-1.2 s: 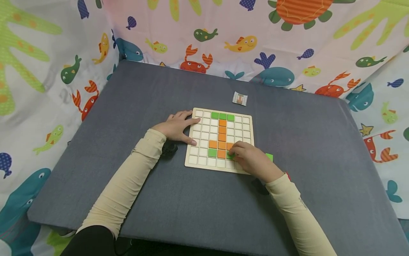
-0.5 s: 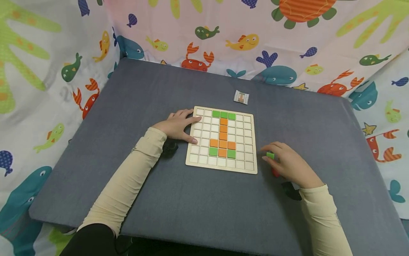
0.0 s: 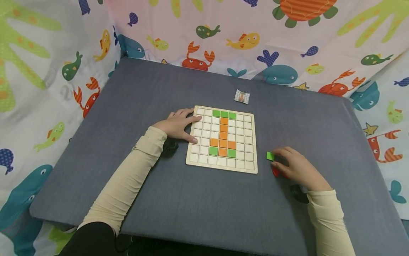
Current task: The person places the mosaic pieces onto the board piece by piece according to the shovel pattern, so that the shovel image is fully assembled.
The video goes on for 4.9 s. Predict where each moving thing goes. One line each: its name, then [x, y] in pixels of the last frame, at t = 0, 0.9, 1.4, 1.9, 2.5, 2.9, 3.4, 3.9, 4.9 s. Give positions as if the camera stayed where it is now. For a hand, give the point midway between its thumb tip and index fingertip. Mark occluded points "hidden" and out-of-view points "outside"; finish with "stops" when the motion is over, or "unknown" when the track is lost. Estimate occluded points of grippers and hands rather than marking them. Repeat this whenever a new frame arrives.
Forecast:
green square tile: [270, 156] [270, 155] [259, 150] [231, 155] [222, 160] stops
right hand: [273, 159] [271, 158] [260, 154] [234, 159] [224, 164] [224, 164] [225, 164] [245, 162] [286, 174]

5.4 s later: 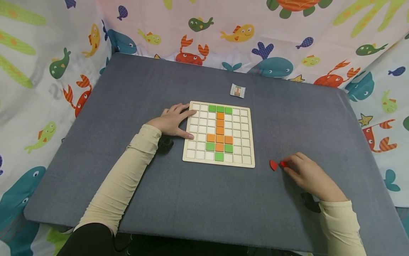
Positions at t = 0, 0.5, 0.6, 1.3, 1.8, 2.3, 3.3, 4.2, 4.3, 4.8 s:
red quarter-circle tile: [283, 164] [262, 150] [254, 149] [213, 156] stops
red quarter-circle tile: [273, 165] [273, 165] [273, 165] [273, 165] [273, 165] [273, 165] [273, 165] [258, 155] [251, 154] [231, 159]
right hand: [283, 166] [261, 155] [254, 154] [213, 160] [209, 159] [211, 157] [267, 163] [256, 156] [250, 157] [230, 161]

